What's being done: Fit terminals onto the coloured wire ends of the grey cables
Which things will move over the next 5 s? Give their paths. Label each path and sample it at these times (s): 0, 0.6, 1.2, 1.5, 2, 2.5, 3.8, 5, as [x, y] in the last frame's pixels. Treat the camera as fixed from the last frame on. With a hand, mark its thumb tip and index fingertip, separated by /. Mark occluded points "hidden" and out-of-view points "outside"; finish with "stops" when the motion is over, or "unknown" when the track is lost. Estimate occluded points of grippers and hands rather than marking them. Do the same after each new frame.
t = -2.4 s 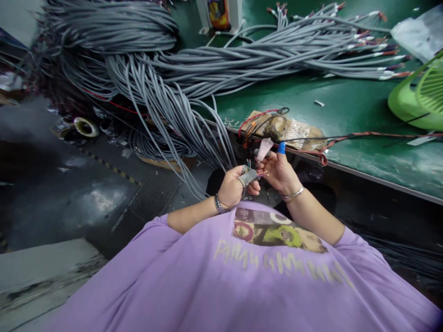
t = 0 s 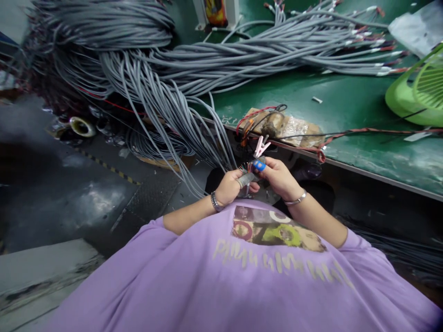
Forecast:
bunch of grey cables with coloured wire ends: [248, 173] [245, 171] [246, 171] [245, 170] [243, 170] [244, 170] [249, 166] [248, 164]
left hand: [257, 174]/[255, 180] [252, 168]/[252, 177] [254, 169]/[252, 180] [251, 168]/[251, 177] [247, 168]/[247, 174] [249, 169]/[247, 176] [257, 164]/[250, 173] [255, 164]/[251, 172]
right hand: [253, 165]/[255, 169] [252, 167]/[257, 169] [250, 164]/[255, 168] [250, 165]/[256, 170] [251, 173]/[256, 174] [251, 168]/[255, 171] [273, 129]/[255, 142] [271, 132]/[259, 143]

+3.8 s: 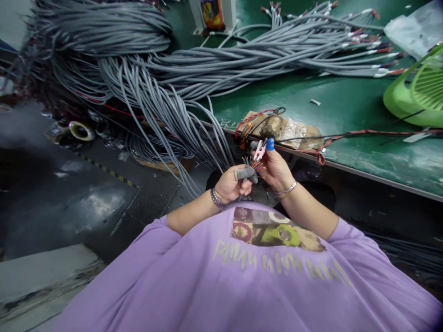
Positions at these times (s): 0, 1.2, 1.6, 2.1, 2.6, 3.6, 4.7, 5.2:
right hand: [271, 133]/[254, 145] [270, 136]/[257, 147] [268, 135]/[257, 148] [266, 141]/[257, 150] [270, 136]/[257, 148] [272, 133]/[257, 149] stops

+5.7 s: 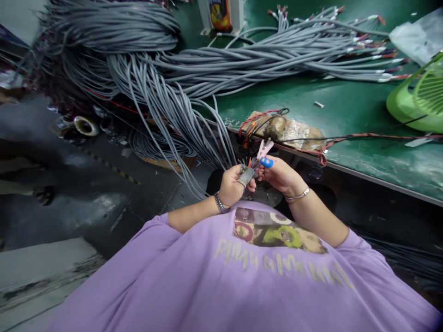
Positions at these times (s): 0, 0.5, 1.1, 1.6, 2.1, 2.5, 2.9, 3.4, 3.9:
left hand: [255, 169]/[251, 176] [261, 174]/[255, 181] [254, 171]/[253, 179] [257, 165]/[256, 171] [262, 166]/[258, 173] [257, 170]/[256, 175] [260, 166]/[254, 171] [258, 171]/[253, 173] [252, 162]/[248, 160]
right hand: [262, 158]/[256, 165] [256, 170]/[257, 171] [254, 169]/[257, 171] [274, 136]/[260, 151] [273, 135]/[259, 148] [282, 132]/[261, 152] [272, 134]/[260, 147] [279, 133]/[260, 149] [276, 133]/[259, 149]

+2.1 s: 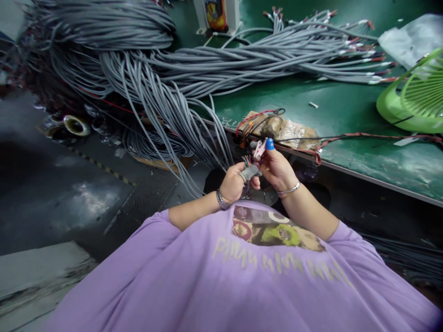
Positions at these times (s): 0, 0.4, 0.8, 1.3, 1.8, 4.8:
left hand: [259, 165]/[255, 173] [255, 169]/[253, 175] [257, 166]/[251, 170] [255, 171]/[250, 173] [249, 162]/[245, 160] [260, 96]/[259, 91]
right hand: [270, 134]/[256, 147] [278, 132]/[258, 152] [269, 133]/[257, 147] [276, 133]/[257, 149] [273, 132]/[256, 148] [341, 132]/[335, 132]

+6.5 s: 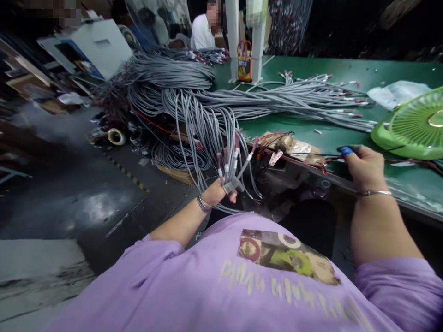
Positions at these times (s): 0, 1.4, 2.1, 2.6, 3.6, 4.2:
bunch of grey cables with white sleeves: [229, 177] [240, 189] [256, 181] [263, 183] [256, 175] [250, 177]
left hand: [241, 180]/[241, 191] [236, 194]/[233, 197] [262, 186]/[264, 182] [270, 190]/[262, 198] [267, 179]/[265, 184] [263, 178]/[253, 185]
right hand: [343, 151]/[341, 148] [261, 186]/[261, 174] [263, 179]/[264, 183] [272, 176]/[268, 175] [263, 179]/[261, 173] [262, 177]/[260, 173]

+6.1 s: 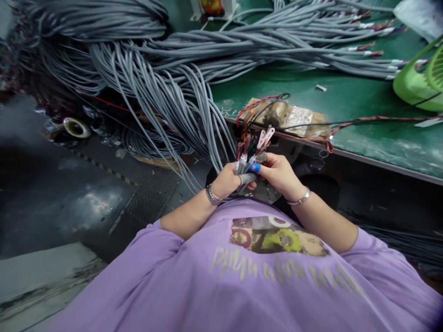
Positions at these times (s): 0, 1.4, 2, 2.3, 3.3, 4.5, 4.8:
bunch of grey cables with white sleeves: [244, 169] [236, 165] [234, 165] [233, 159] [242, 151] [241, 155] [241, 155]
left hand: [262, 178]/[255, 179] [255, 167]/[248, 179] [250, 164]/[247, 174] [252, 165]/[244, 171] [261, 158]/[253, 161] [264, 157]/[253, 169] [265, 159]/[253, 170]
right hand: [247, 167]/[254, 168] [250, 162]/[254, 164] [253, 167]/[259, 170] [285, 137]/[267, 152] [279, 120]/[260, 134] [272, 122]/[259, 135] [281, 121]/[260, 137]

